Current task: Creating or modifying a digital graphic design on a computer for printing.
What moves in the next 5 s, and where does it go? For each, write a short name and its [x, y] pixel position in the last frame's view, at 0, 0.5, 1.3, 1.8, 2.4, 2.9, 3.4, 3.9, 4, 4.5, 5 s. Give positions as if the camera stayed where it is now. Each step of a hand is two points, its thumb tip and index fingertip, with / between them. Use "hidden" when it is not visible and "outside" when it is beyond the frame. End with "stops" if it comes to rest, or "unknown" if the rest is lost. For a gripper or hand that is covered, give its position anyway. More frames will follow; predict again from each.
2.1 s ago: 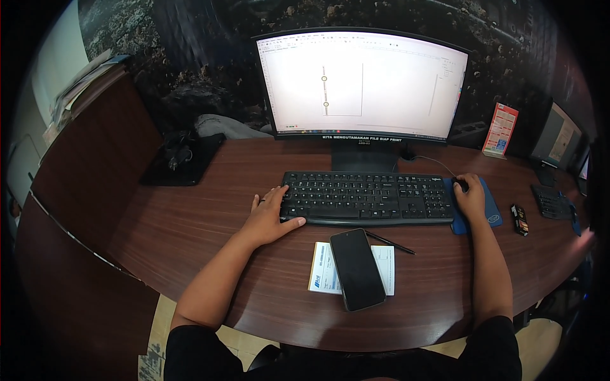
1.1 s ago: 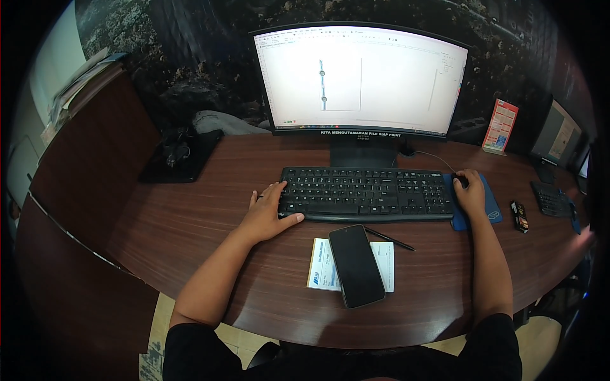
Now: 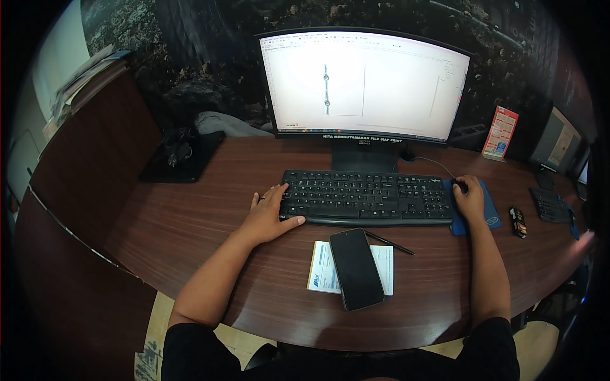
black wired computer mouse: [462, 187] [462, 186] [461, 186] [462, 186] [463, 186] [463, 187] [463, 187] [461, 186] [460, 186] [469, 197] [469, 197]

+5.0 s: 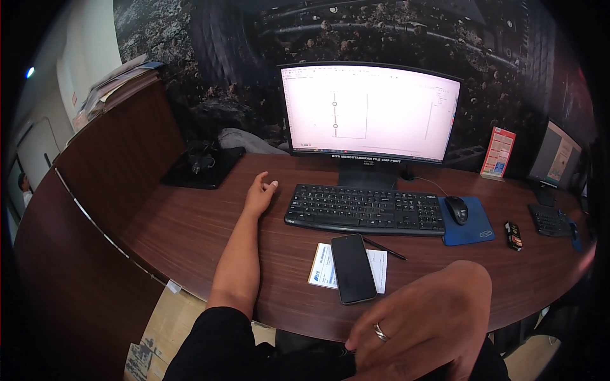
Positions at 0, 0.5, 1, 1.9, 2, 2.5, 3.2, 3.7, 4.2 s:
right hand: outside outside/[361, 376] outside/[366, 376] outside outside outside outside outside outside

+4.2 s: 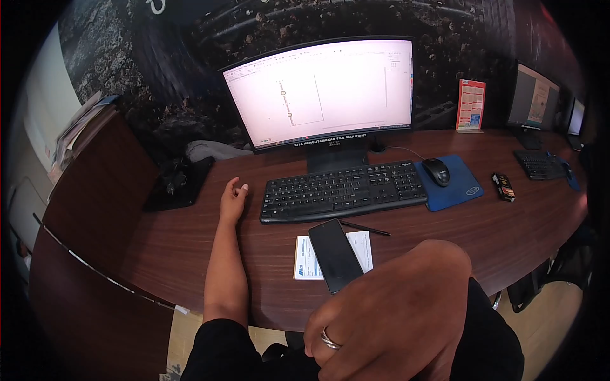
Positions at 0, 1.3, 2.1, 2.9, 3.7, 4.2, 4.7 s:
right hand: outside outside outside outside outside outside [381, 322]/[327, 283]

